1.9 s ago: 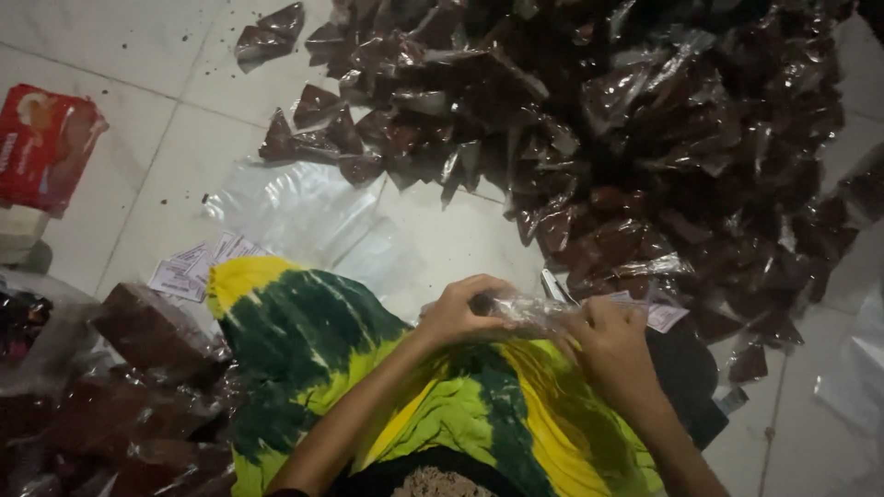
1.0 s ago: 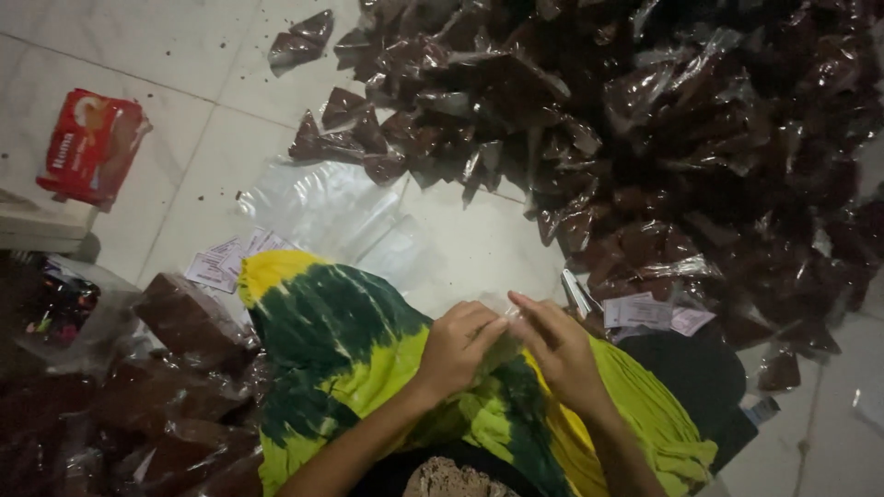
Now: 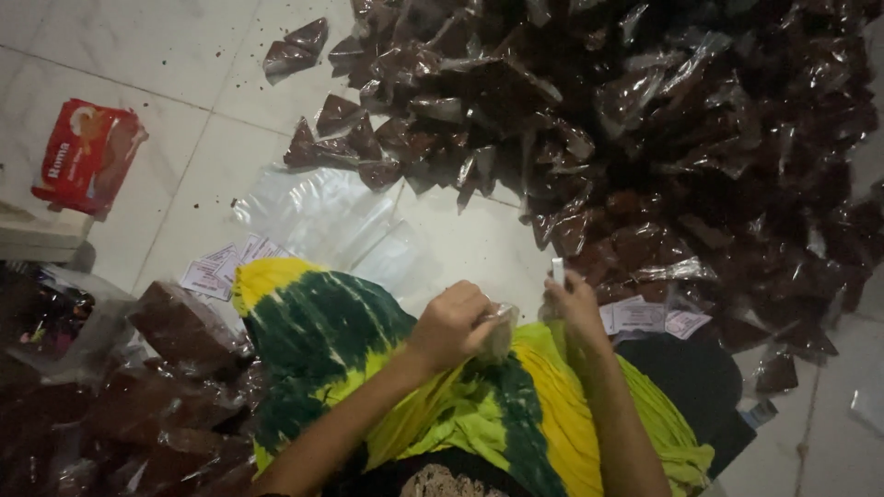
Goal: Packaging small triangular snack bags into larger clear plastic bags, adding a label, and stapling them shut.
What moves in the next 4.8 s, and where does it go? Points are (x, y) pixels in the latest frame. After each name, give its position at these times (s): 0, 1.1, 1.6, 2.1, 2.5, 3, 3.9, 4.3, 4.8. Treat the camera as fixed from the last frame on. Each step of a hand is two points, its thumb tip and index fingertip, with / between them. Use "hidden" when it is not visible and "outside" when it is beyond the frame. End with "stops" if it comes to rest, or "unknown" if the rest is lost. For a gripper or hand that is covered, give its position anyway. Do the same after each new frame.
clear plastic bag filled with snack packs: (496, 331) (476, 306) (391, 334) (305, 491) hidden hidden hidden hidden hidden
small metal stapler: (558, 275) hidden (554, 278) (526, 284) (514, 275) hidden hidden (527, 294) (527, 294)
left hand: (504, 311)/(485, 314) (530, 328)/(536, 303) (382, 424)/(395, 312) (305, 482)/outside (400, 290)/(392, 259) (420, 277)/(395, 254) (420, 275)/(403, 237) (416, 262)/(410, 261) (408, 248)/(397, 262)
right hand: (549, 284)/(553, 282) (601, 278)/(571, 291) (551, 264)/(539, 280) (529, 272)/(520, 278) (515, 281)/(533, 271) (341, 120)/(351, 93) (528, 203)/(541, 187) (436, 237)/(446, 207) (502, 301)/(490, 284)

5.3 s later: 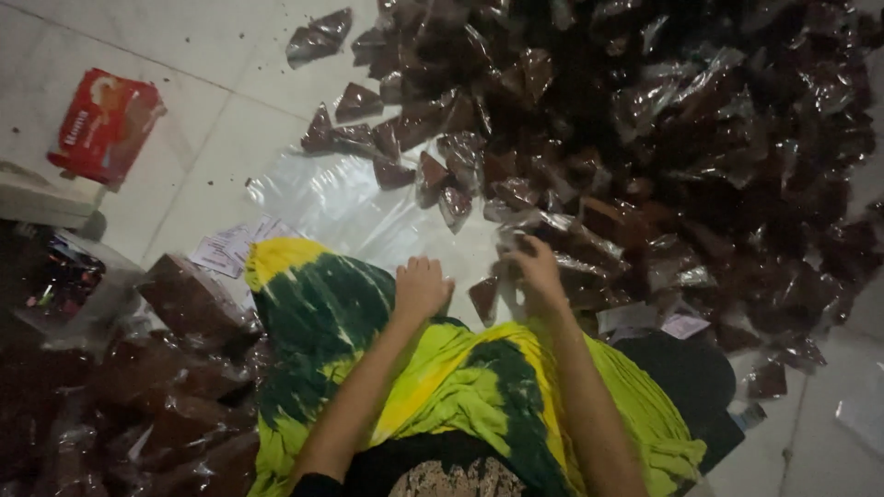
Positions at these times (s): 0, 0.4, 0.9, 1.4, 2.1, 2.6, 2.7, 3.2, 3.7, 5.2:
brown triangular snack pack: (483, 298) (518, 288) (536, 312) (485, 292) (474, 300) (448, 268) (449, 264) (446, 290) hidden hidden
brown triangular snack pack: (512, 248) (525, 260) (512, 253) (512, 253) (512, 253) (512, 253) (515, 242) (518, 256) (501, 278) (471, 273)
brown triangular snack pack: (454, 207) (454, 207) (454, 207) (454, 207) (454, 207) (454, 207) (454, 207) (459, 210) (455, 269) (454, 264)
left hand: (452, 284)/(434, 275) (490, 313)/(485, 283) (489, 290)/(477, 270) (431, 272)/(426, 268) (471, 298)/(471, 295) (476, 298)/(466, 286) (479, 285)/(469, 273) (450, 213)/(450, 214) (483, 301)/(467, 250) (459, 288)/(448, 242)
right hand: (504, 259)/(513, 245) (526, 275)/(534, 254) (548, 281)/(538, 277) (479, 305)/(484, 275) (472, 314)/(471, 295) (482, 272)/(486, 272) (505, 260)/(524, 244) (508, 273)/(514, 253) (493, 297)/(503, 267) (463, 281)/(472, 267)

